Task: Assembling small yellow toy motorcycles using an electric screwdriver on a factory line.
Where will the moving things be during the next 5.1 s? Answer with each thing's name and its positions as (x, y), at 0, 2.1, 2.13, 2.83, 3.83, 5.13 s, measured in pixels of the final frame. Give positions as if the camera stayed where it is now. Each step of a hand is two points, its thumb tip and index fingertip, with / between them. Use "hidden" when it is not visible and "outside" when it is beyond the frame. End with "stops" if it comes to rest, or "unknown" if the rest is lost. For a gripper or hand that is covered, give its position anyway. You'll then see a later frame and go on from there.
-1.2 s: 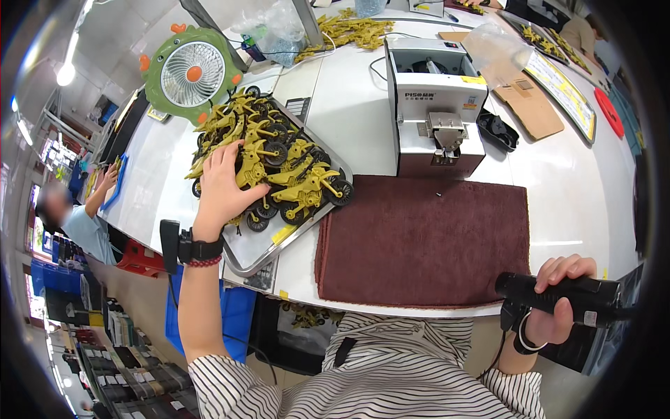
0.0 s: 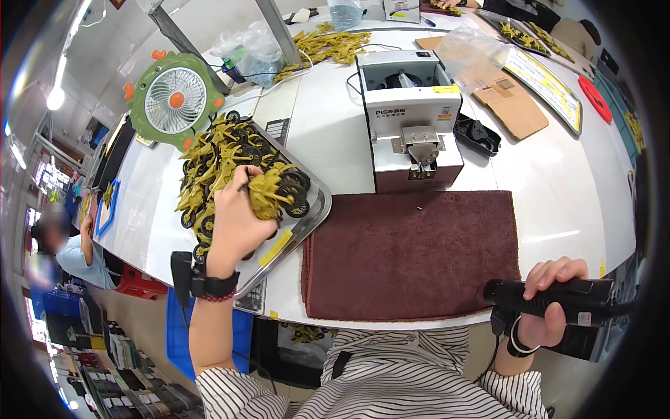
black electric screwdriver: (553, 299) (559, 301) (561, 302) (571, 308) (569, 311) (575, 292)
yellow toy motorcycle: hidden (384, 203) (384, 203) (384, 203) (378, 220) (380, 222)
yellow toy motorcycle: hidden (366, 230) (366, 230) (381, 234) (390, 267) (390, 267)
left hand: (271, 213)/(259, 173) (449, 228)/(470, 171) (447, 230)/(468, 176) (395, 266)/(400, 223) (365, 235)/(382, 198) (463, 273)/(490, 216)
right hand: (553, 308)/(563, 272) (549, 315)/(563, 277) (550, 315)/(564, 277) (571, 327)/(585, 293) (558, 324)/(576, 289) (574, 304)/(585, 266)

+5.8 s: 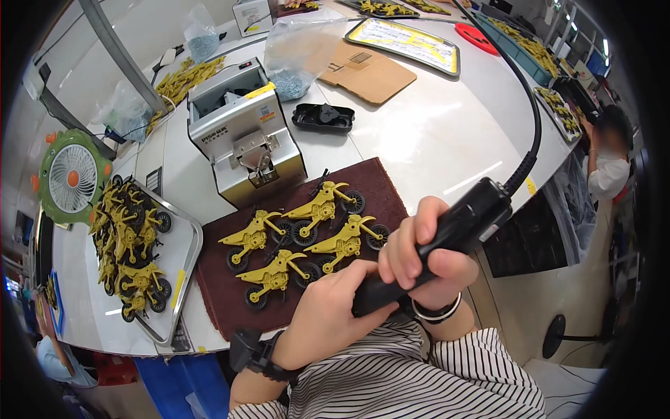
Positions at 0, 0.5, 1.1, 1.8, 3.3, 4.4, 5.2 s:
black electric screwdriver: (438, 246) (449, 261) (469, 290) (473, 312) (484, 300) (386, 350) (393, 341)
left hand: (392, 305)/(375, 274) (389, 316)/(378, 303) (400, 332)/(401, 316) (405, 347)/(402, 331) (410, 346)/(409, 321) (401, 296)/(392, 286) (396, 294)/(380, 286)
right hand: (450, 265)/(428, 223) (463, 299)/(463, 263) (476, 336)/(491, 309) (526, 251)/(452, 189) (504, 335)/(467, 218) (393, 343)/(365, 308) (422, 349)/(408, 323)

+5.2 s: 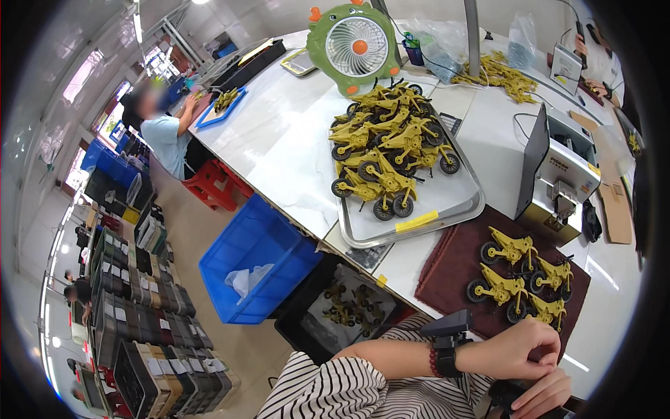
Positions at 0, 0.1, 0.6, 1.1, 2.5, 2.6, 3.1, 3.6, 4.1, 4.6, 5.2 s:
black electric screwdriver: (518, 398) (519, 399) (522, 400) outside hidden (631, 214) (600, 193) (625, 246) (624, 261) (622, 259) (596, 195)
left hand: (544, 371)/(541, 358) (541, 373)/(543, 359) (544, 367)/(543, 358) (554, 361)/(558, 381) (528, 330)/(554, 297) (529, 328)/(553, 294) (530, 326)/(552, 292) (529, 325)/(554, 300) stops
right hand: (527, 415)/(535, 393) (528, 417)/(534, 398) outside/(529, 413) outside/(557, 411) unknown

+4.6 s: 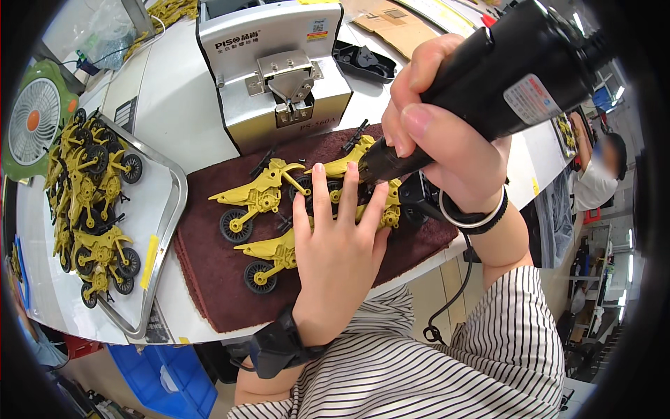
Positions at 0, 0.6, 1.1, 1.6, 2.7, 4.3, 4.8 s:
black electric screwdriver: (482, 92) (319, 23) (399, 39) (467, 56) (324, 18) (503, 107) (498, 88)
right hand: (411, 109)/(415, 67) outside outside (435, 45)/(429, 26) outside (479, 107)/(475, 84) (511, 73)/(490, 32)

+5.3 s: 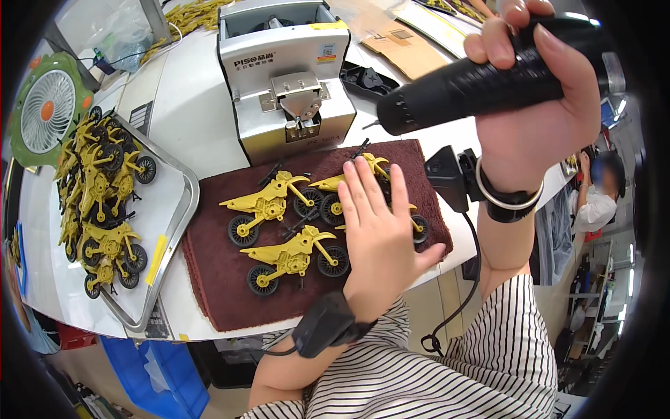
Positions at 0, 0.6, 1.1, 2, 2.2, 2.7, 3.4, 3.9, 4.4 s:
black electric screwdriver: (492, 79) (336, 51) (451, 135) (411, 119) (362, 44) (367, 60) (385, 79) (408, 67) (330, 49)
right hand: (573, 26)/outside outside (427, 157)/(419, 92) (458, 69)/(442, 19) outside outside (332, 98)/(326, 71) (418, 18)/outside outside

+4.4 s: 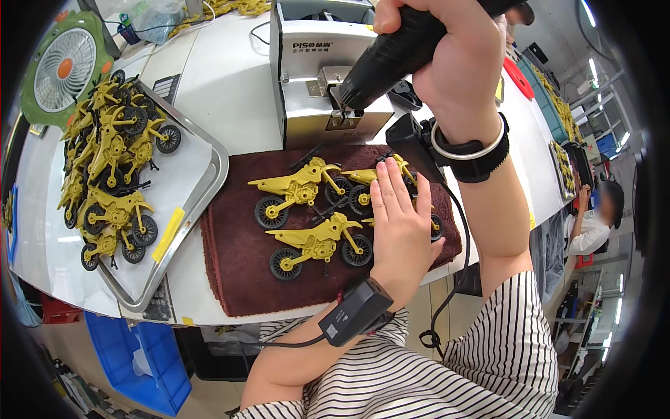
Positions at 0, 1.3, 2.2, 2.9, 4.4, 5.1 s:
black electric screwdriver: (403, 47) (512, 228) (392, 51) (497, 100) (484, 122) (387, 50)
left hand: (437, 235)/(417, 178) (394, 250)/(396, 214) stops
right hand: outside (505, 247)/(525, 214) outside (528, 76)/(506, 59) (483, 140)/(462, 94) outside

